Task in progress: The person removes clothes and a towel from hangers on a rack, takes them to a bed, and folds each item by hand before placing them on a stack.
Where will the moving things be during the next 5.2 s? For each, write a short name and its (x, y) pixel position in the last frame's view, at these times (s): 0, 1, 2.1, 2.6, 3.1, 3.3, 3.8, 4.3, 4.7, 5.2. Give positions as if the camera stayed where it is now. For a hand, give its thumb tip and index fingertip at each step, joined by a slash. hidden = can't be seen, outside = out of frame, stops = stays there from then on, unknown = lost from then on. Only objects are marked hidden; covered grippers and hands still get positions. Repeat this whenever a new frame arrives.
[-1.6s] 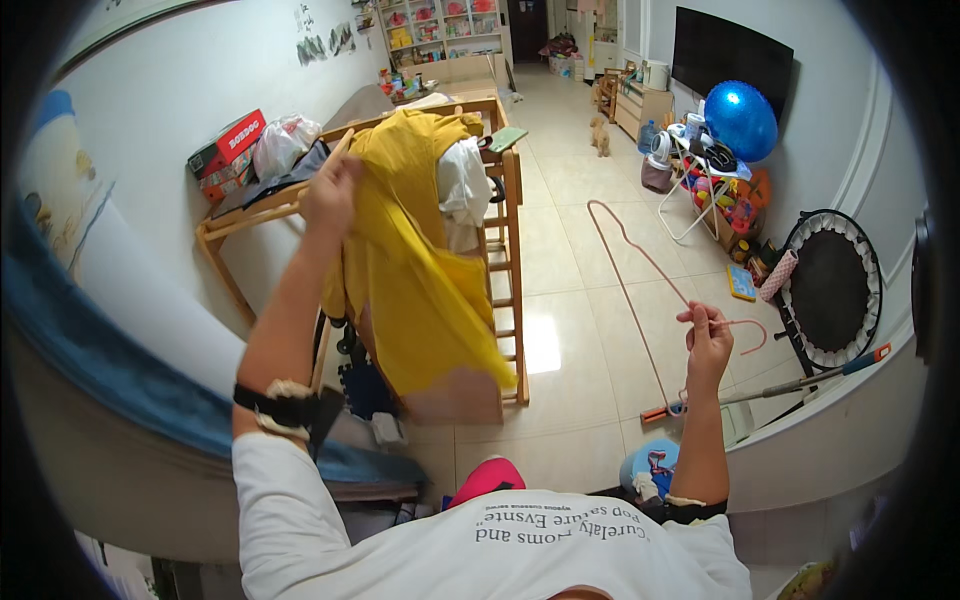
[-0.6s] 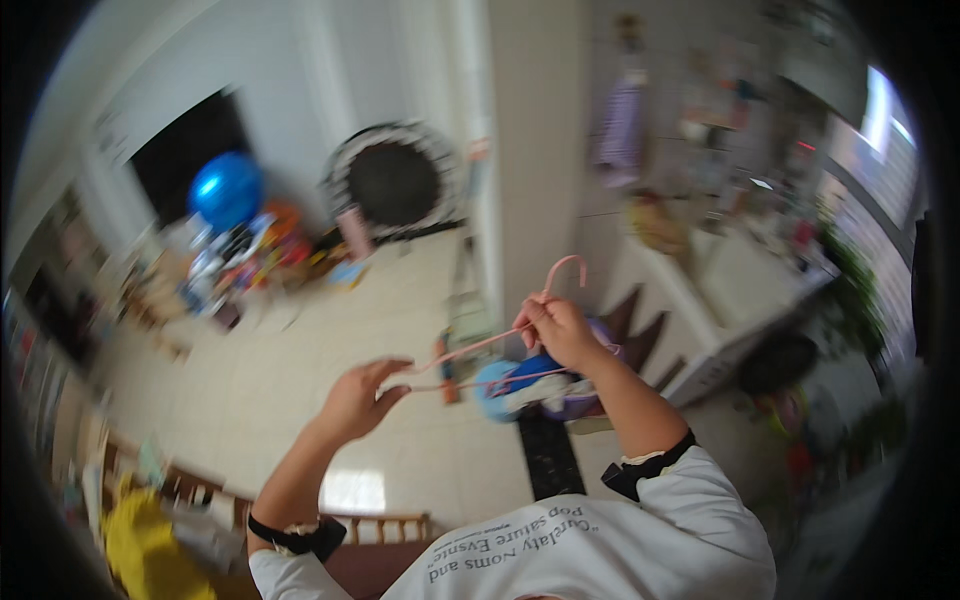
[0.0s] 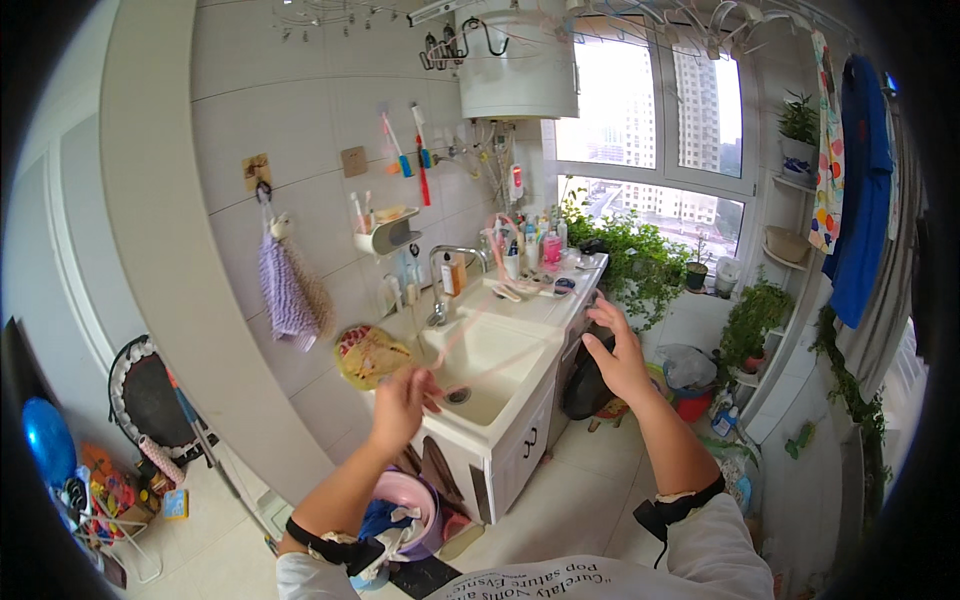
pink wire hanger: (492, 322) (501, 61) (498, 50) (487, 55) hidden hidden hidden hidden hidden hidden
colorful polka-dot shirt: (826, 150) (826, 150) (826, 150) (826, 150) (852, 164) (837, 162) (827, 127) (815, 142) (757, 316) (744, 364)
wide silver hanger: hidden hidden hidden hidden hidden hidden (832, 61) (830, 76) (798, 243) (785, 336)
left hand: (422, 372)/(431, 379) (495, 87)/(495, 92) (492, 54)/(493, 51) (469, 62)/(462, 59) (730, 122)/(734, 115) (816, 95)/(814, 75) (822, 60)/(816, 43) (811, 76)/(808, 60) (759, 239)/(766, 227) (749, 324)/(756, 314)
right hand: (589, 338)/(600, 302) (668, 238)/(669, 219) (671, 213)/(671, 202) (708, 198)/(711, 180) (859, 143)/(868, 122) (846, 159)/(843, 140) (838, 180)/(838, 166) (839, 178)/(849, 166) (804, 250)/(816, 228) (787, 342)/(790, 332)

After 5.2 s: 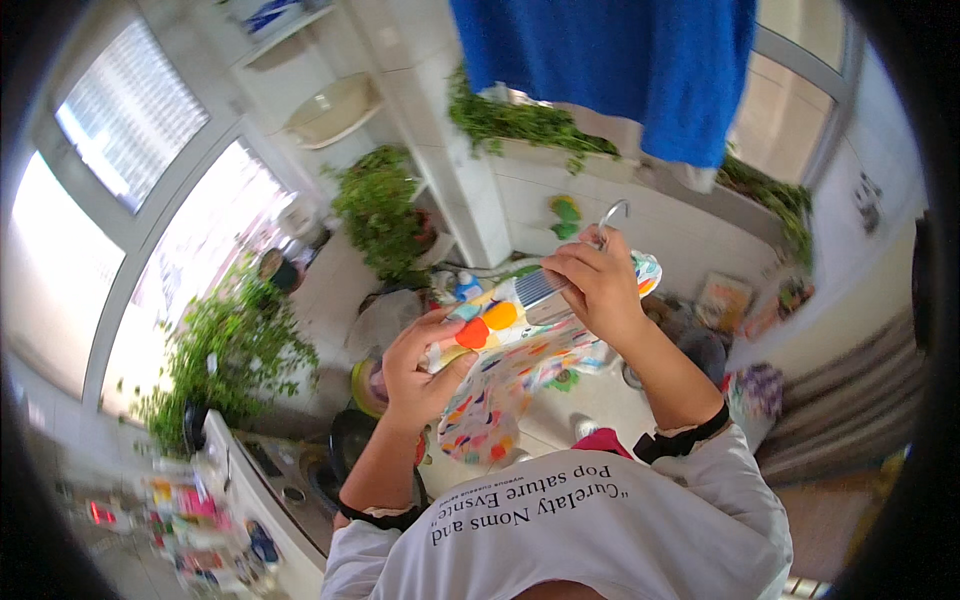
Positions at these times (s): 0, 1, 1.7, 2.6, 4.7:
colorful polka-dot shirt: (502, 352) (782, 513) hidden hidden hidden
left hand: (470, 355)/(456, 325) (786, 469)/(785, 466) unknown

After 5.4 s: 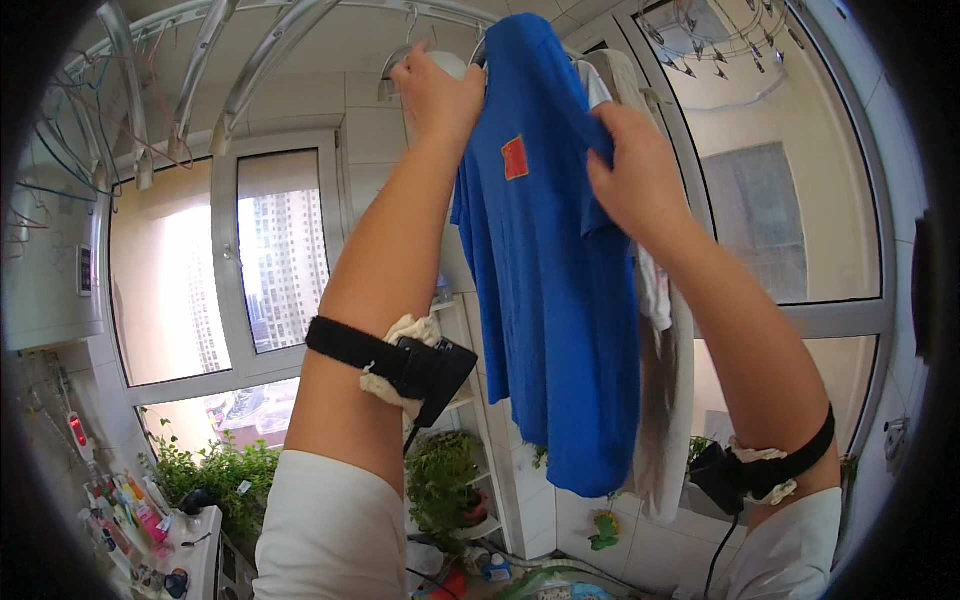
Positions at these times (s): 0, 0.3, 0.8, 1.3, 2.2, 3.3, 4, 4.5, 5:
blue T-shirt: (547, 255) (550, 269) (555, 271) (548, 217) (563, 590) hidden hidden hidden hidden
wide silver hanger: (480, 48) (486, 46) (495, 43) (493, 55) (565, 529) hidden hidden hidden hidden
left hand: (468, 70)/(419, 43) (528, 67)/(517, 53) (500, 68)/(491, 52) (477, 102)/(462, 69) (530, 547)/(531, 510) unknown
right hand: (601, 148)/(597, 115) (572, 214)/(566, 194) (587, 267)/(581, 230) (614, 293)/(611, 243) (585, 577)/(569, 545) unknown

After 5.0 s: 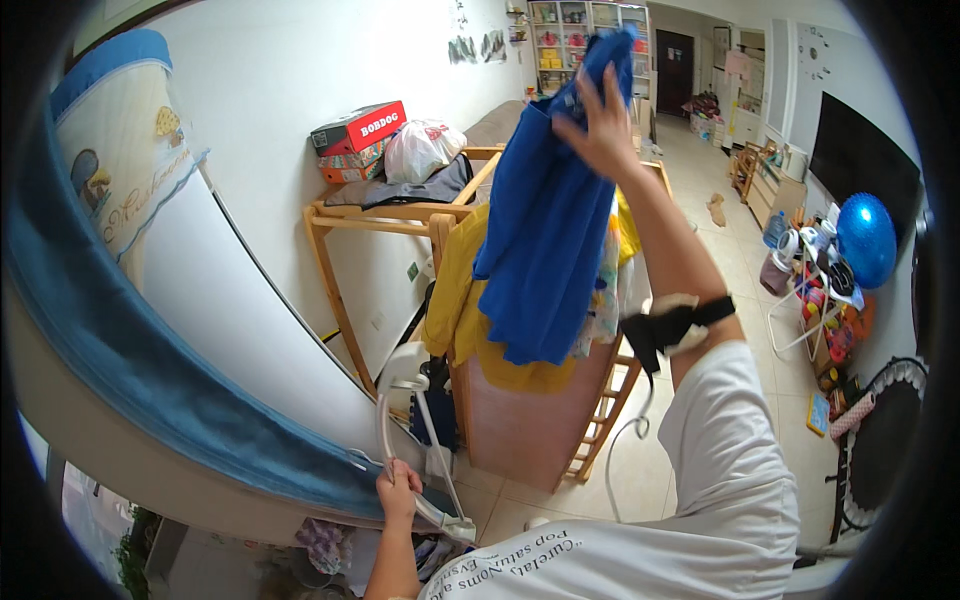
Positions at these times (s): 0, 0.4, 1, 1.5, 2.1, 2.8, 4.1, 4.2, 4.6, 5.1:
blue T-shirt: (547, 225) (534, 272) stops
wide silver hanger: (413, 442) (430, 425) outside hidden hidden hidden hidden hidden hidden hidden
left hand: (394, 460)/(406, 475) (410, 453)/(411, 467) outside unknown
right hand: (561, 126)/(582, 83) (534, 226)/(538, 191) outside unknown

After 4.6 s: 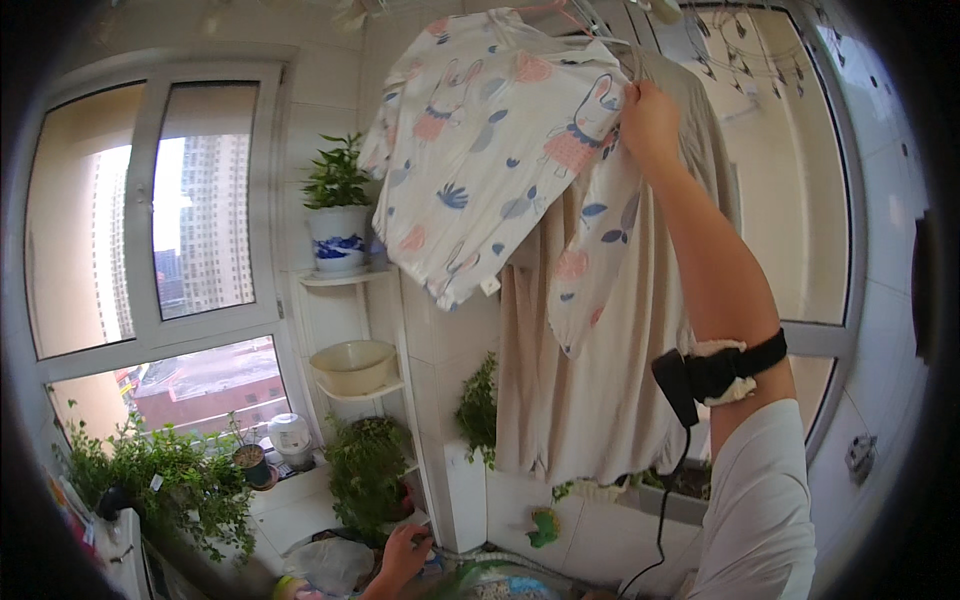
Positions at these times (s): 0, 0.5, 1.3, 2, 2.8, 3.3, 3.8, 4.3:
white bunny-print shirt: (495, 157) (538, 506) hidden hidden hidden hidden hidden hidden
pink wire hanger: (558, 15) (549, 409) hidden hidden hidden hidden hidden hidden
left hand: (429, 540)/(422, 530) (502, 515)/(506, 509) unknown
right hand: (633, 89)/(634, 96) (642, 518)/(642, 516) unknown

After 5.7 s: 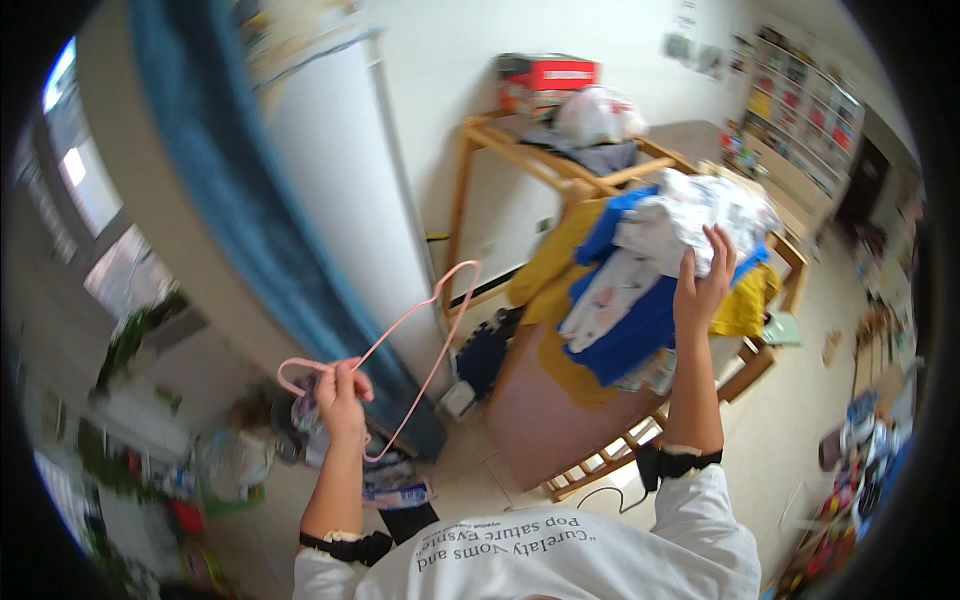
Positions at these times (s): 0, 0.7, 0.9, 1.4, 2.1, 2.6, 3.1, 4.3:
pink wire hanger: (398, 352) (187, 536) (154, 508) hidden hidden hidden hidden hidden
beige T-shirt: (33, 300) (33, 300) (33, 300) (33, 300) (33, 300) (33, 300) (32, 284) (30, 277)
left hand: (342, 361)/(358, 363) (167, 528)/(169, 529) (147, 529)/(139, 525) (107, 479)/(104, 477) (82, 448)/(84, 448) (77, 431)/(78, 430) (40, 335)/(35, 328) unknown
right hand: (680, 258)/(699, 233) (211, 493)/(215, 499) (177, 470)/(180, 477) (44, 296)/(46, 299) unknown

